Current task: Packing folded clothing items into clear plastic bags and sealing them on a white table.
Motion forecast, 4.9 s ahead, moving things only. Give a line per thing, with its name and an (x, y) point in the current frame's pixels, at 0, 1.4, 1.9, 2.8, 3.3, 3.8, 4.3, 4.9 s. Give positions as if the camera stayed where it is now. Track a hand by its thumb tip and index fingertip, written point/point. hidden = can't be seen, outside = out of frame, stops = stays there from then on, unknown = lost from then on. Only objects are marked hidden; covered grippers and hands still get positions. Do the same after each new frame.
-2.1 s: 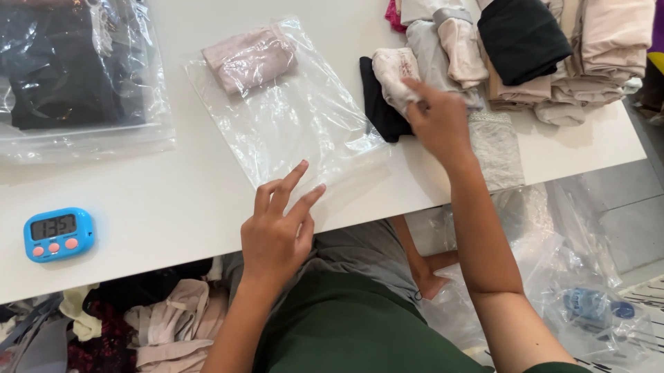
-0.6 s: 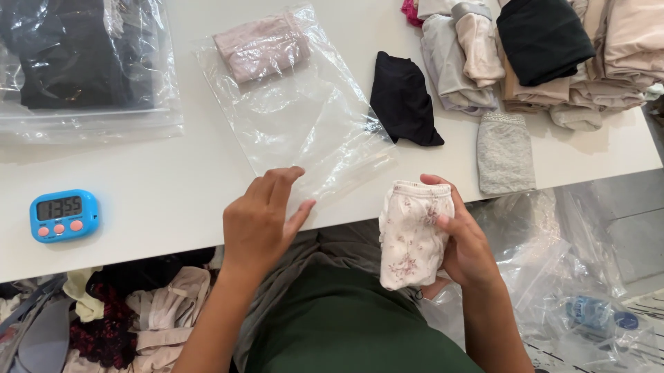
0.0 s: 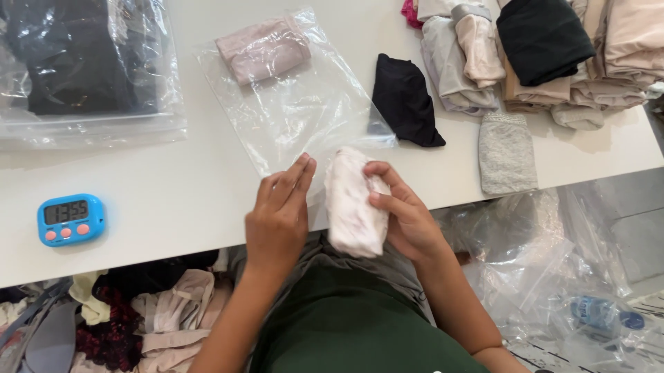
clear zip bag with pink garment: (298, 110) (305, 121) (312, 105) (327, 105) (330, 105) stops
folded white floral underwear: (356, 203) (297, 110) (304, 96) stops
folded charcoal underwear: (544, 39) (544, 39) (544, 39) (536, 43) (494, 33) (493, 37) (485, 35) (494, 48)
folded blush-beige underwear: hidden hidden hidden hidden (576, 59) (576, 59) (576, 59) (553, 50)
left hand: (298, 190)/(313, 161) (331, 218)/(359, 190) (308, 200)/(338, 172) (306, 198)/(339, 198) stops
right hand: (377, 197)/(375, 170) (292, 161)/(278, 123) (365, 219)/(341, 199) (550, 37)/(574, 32) (523, 30)/(530, 23) (521, 40)/(519, 27) (447, 67)/(471, 14) (524, 47)/(558, 26)

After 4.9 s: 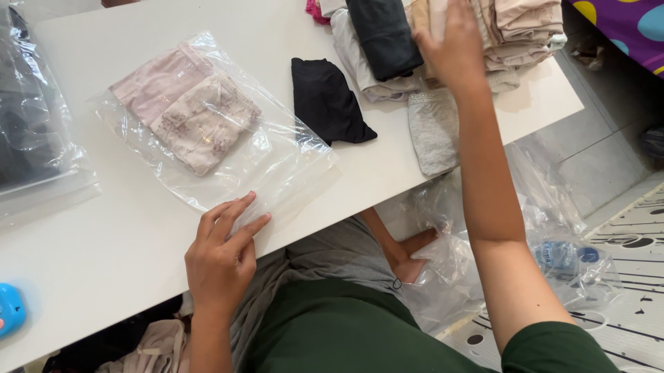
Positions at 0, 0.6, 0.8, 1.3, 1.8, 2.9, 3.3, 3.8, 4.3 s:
clear zip bag with pink garment: (221, 133) (216, 136) (216, 136) (197, 134) (197, 134) (209, 127) (211, 125) (216, 139) (220, 141)
folded blush-beige underwear: (444, 26) (462, 27) (455, 24) (416, 60) (267, 238) (351, 224) (392, 145) (324, 95) (330, 94)
folded peach and taupe underwear bundle: (419, 23) (419, 23) (419, 23) (419, 23) (419, 23) (419, 23) (419, 23) (419, 23) (430, 50)
left hand: (239, 230)/(268, 216) (237, 231)/(266, 218) (237, 231)/(267, 218) (244, 235)/(265, 222) (259, 252)/(264, 226) (260, 214)/(272, 218) (256, 223)/(270, 220) (210, 247)/(225, 232) (211, 247)/(225, 234)
right hand: (423, 26)/outside (462, 19)/outside (448, 35)/outside (435, 88)/(444, 49) (297, 252)/(288, 197) (365, 221)/(355, 203) (401, 151)/(409, 109) (341, 91)/(335, 66) (434, 57)/(436, 37)

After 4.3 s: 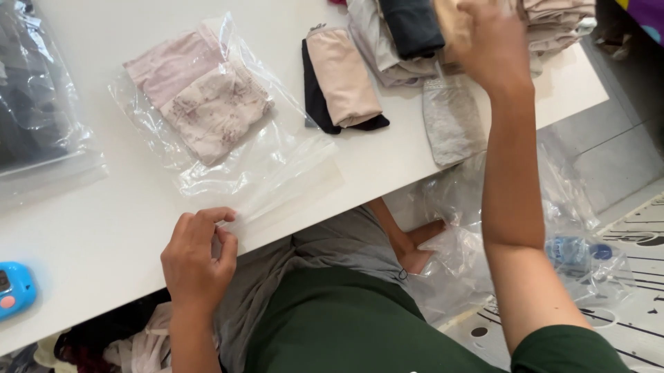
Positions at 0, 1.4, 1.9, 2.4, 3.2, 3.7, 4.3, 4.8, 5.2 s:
clear zip bag with pink garment: (228, 122) (224, 120) (228, 119) (230, 121) (218, 127) stops
folded peach and taupe underwear bundle: (456, 26) (495, 3) (514, 36) (450, 107) (455, 110) stops
folded cream underwear: hidden hidden hidden (499, 21) (479, 12) (277, 242) (329, 238) (315, 261) (309, 270)
left hand: (219, 231)/(233, 218) (219, 231)/(233, 220) (219, 231)/(234, 220) (219, 232)/(234, 220) (265, 245)/(263, 236) (276, 239)/(270, 213) (245, 244)/(258, 235) (231, 232)/(242, 222) (234, 226)/(246, 227)
right hand: (455, 37)/(458, 14) (486, 25)/(469, 3) (509, 80)/(497, 64) (441, 119)/(445, 82) outside/(496, 7) (303, 245)/(295, 217) (351, 211)/(354, 215) (330, 249)/(325, 243) (321, 254)/(319, 253)

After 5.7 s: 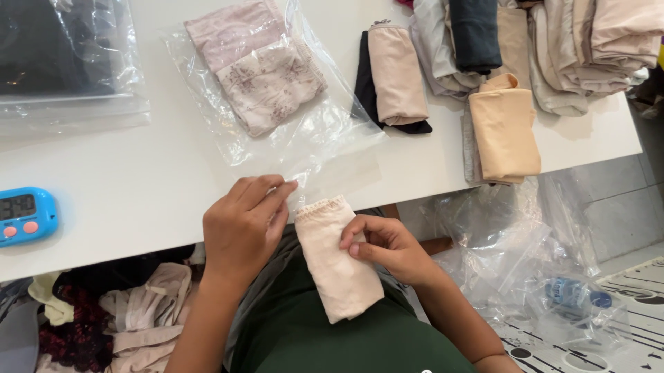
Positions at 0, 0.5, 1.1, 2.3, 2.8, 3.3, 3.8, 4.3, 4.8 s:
clear zip bag with pink garment: (276, 95) (271, 93) (276, 106) (271, 122) (275, 128) (277, 126) (268, 126) stops
folded cream underwear: (338, 260) (314, 185) (299, 155) (287, 173) stops
left hand: (281, 198)/(292, 187) (280, 201)/(288, 171) (298, 208)/(314, 182) (276, 235)/(261, 220) (263, 79)/(242, 36) (266, 86)/(261, 47) (277, 109)/(265, 59) (277, 118)/(267, 71) (304, 53)/(293, 21)
right hand: (351, 246)/(346, 243) (343, 203)/(336, 153) (339, 184)/(337, 171) (393, 177)/(380, 167) (269, 98)/(270, 45) (268, 101)/(263, 49) (276, 123)/(276, 67) (281, 134)/(278, 80) (284, 135)/(282, 81)

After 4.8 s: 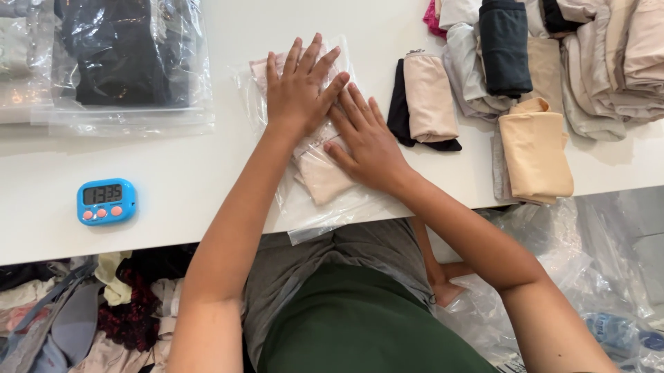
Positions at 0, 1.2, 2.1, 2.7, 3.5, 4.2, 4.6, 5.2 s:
clear zip bag with pink garment: (313, 137) (328, 165) (328, 170) stops
left hand: (347, 76)/(338, 51) (360, 190)/(358, 145) (335, 242)/(348, 246) (345, 246)/(346, 254) (349, 247)/(349, 257) (354, 249)/(354, 256) (353, 249)/(354, 256) (352, 254)/(352, 256)
right hand: (325, 146)/(326, 100) (414, 217)/(416, 228) (389, 241)/(392, 258) (386, 241)/(396, 260) (392, 234)/(393, 260) (370, 247)/(379, 266) (366, 251)/(373, 268) (362, 251)/(371, 271)

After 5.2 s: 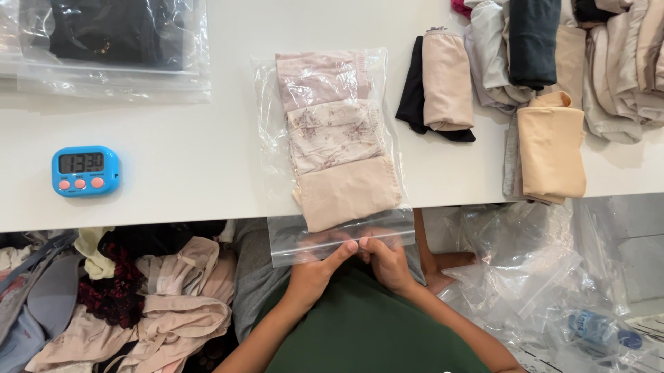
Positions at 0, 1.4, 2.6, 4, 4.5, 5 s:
right hand: (362, 238)/(370, 260) (359, 242)/(364, 254) (360, 241)/(362, 252) (360, 241)/(364, 255) (356, 239)/(361, 256) (372, 227)/(376, 239)

